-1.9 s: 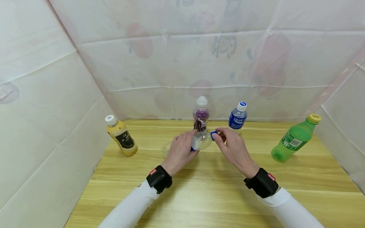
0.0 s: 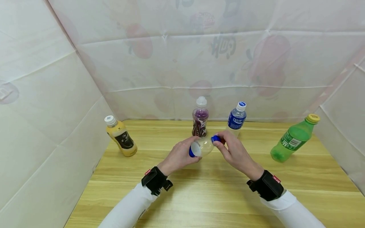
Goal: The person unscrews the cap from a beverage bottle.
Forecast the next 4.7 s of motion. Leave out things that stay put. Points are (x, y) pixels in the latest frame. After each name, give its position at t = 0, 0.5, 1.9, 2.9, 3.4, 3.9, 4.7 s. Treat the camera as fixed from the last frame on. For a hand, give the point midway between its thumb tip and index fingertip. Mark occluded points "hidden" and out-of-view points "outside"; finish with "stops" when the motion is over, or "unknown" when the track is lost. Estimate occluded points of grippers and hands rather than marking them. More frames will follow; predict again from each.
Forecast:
right hand: (213, 142) (212, 141) (213, 138) (214, 139) (214, 141) (217, 134) (214, 140)

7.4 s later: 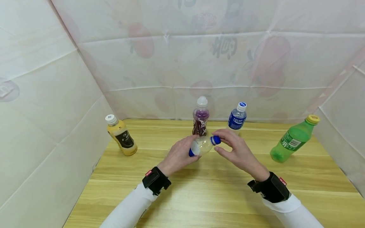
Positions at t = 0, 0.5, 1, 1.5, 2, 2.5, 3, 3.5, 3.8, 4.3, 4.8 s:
clear bottle with blue label and blue neck ring: (193, 149) (193, 148) (193, 148) (188, 145) (184, 143) (182, 141) (181, 139) (171, 126) (168, 120) stops
blue bottle cap: (216, 140) (218, 138) (219, 138) (220, 150) (219, 164) (217, 171) stops
left hand: (197, 148) (198, 147) (197, 147) (192, 144) (187, 141) (185, 139) (183, 137) (172, 122) (166, 114) (166, 116) (163, 118)
right hand: (213, 142) (213, 140) (215, 140) (216, 153) (214, 167) (213, 175) (213, 176) (213, 161) (216, 156) stops

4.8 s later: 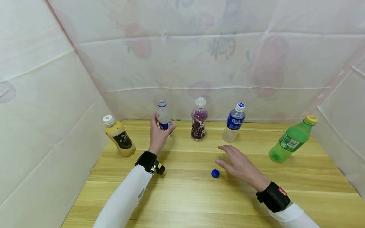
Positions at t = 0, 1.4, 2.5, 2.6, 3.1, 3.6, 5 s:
yellow bottle with black label: (121, 138) (121, 138) (120, 137) (120, 137) (120, 136) (140, 136) (189, 151)
white bottle cap: (108, 120) (108, 120) (109, 119) (108, 119) (111, 120) (143, 120) (212, 145)
left hand: (162, 118) (113, 121) (111, 132) (112, 132) (118, 132) (140, 134) (192, 152)
right hand: (216, 155) (214, 154) (213, 154) (213, 154) (214, 154) (217, 147) (205, 143)

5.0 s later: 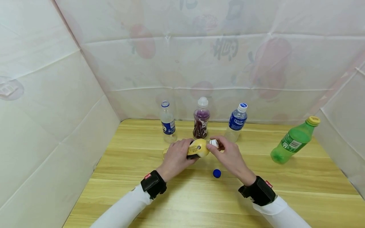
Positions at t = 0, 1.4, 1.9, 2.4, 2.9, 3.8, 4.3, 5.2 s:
left hand: (193, 152) (194, 154) (195, 155) (196, 158) (197, 161) (196, 156) (194, 155) (194, 158)
right hand: (207, 143) (215, 136) (214, 141) (214, 144) (214, 145) (215, 137) (216, 137) (213, 145)

